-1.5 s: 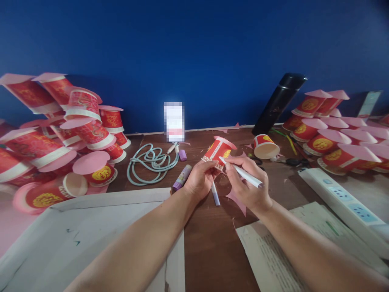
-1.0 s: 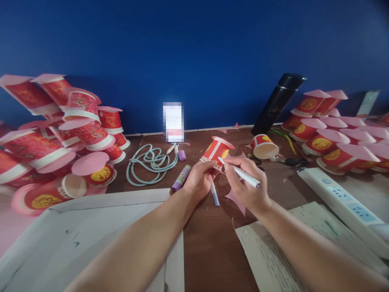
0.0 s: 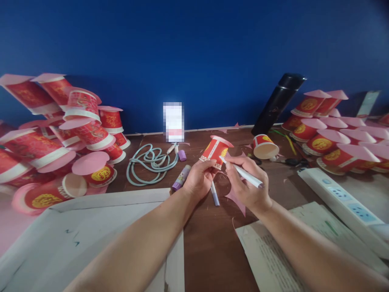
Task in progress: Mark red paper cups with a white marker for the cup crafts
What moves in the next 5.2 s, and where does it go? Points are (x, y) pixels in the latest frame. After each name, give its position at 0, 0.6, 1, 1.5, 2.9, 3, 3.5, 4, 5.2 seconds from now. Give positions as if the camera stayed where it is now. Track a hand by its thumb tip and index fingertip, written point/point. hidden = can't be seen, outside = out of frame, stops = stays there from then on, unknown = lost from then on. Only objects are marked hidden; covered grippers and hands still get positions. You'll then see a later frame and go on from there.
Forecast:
red paper cup with pink disc top: (216, 152) (216, 152) (216, 151) (217, 151) (218, 153) (218, 153) (217, 152) (214, 150) (208, 131)
white marker: (244, 174) (245, 173) (243, 175) (244, 175) (243, 174) (242, 174) (244, 174) (247, 173) (225, 155)
left hand: (217, 161)/(215, 159) (216, 160)/(215, 155) (216, 160)/(215, 156) (217, 161)/(216, 159) (219, 162)/(218, 160) (218, 161)/(218, 160) (218, 161)/(218, 157) (214, 158)/(212, 151) (209, 143)/(210, 141)
right hand: (229, 168)/(227, 162) (229, 167)/(227, 163) (228, 169)/(225, 165) (228, 169)/(227, 165) (227, 169)/(224, 164) (227, 169)/(225, 165) (228, 167)/(226, 164) (230, 166)/(229, 160) (215, 151)/(216, 142)

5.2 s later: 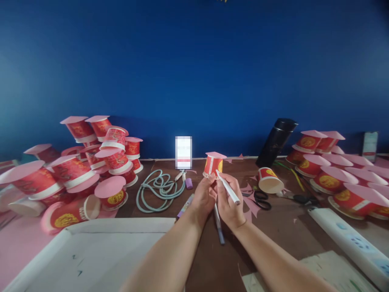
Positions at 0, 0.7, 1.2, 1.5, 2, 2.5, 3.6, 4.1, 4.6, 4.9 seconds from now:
left hand: (214, 175)/(215, 174) (210, 173)/(210, 175) stops

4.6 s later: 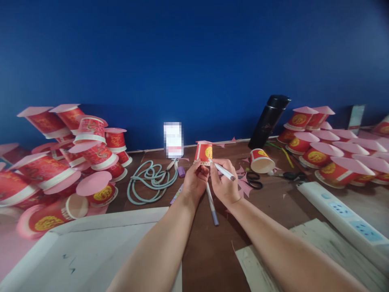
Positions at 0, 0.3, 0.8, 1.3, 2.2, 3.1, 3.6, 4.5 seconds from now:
red paper cup with pink disc top: (204, 152) (204, 153) (203, 153) (203, 152) (204, 153) (209, 156) (212, 152) (211, 155)
white marker: (224, 171) (223, 171) (223, 171) (223, 171) (225, 170) (229, 166) (231, 166) (234, 164)
left hand: (200, 160)/(200, 161) (200, 161)/(199, 162) (200, 160)/(199, 161) (200, 160)/(198, 161) (200, 160)/(199, 162) (200, 158)/(201, 161) (211, 163)/(211, 161) (220, 169)/(201, 155)
right hand: (213, 166)/(213, 163) (212, 166)/(212, 163) (213, 166)/(213, 164) (213, 166)/(213, 164) (214, 165)/(213, 163) (216, 161)/(218, 158) (219, 161)/(221, 157) (223, 159)/(224, 156)

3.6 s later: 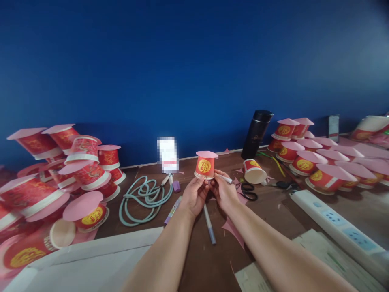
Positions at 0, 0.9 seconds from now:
left hand: (204, 176)/(205, 174) (214, 182)/(195, 168)

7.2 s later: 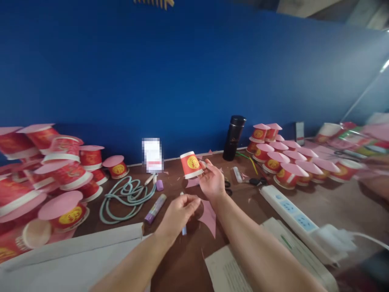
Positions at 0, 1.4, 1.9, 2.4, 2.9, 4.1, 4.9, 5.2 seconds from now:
red paper cup without top: (191, 165) (188, 169) (178, 168) stops
left hand: (196, 197)/(195, 197) (181, 178)/(182, 177) (178, 177)/(180, 176) (179, 178)/(180, 177) (180, 178)/(182, 177) stops
right hand: (208, 164)/(208, 159) (198, 164)/(195, 163) (184, 181)/(182, 176) (184, 181)/(185, 178) (186, 178)/(186, 176) stops

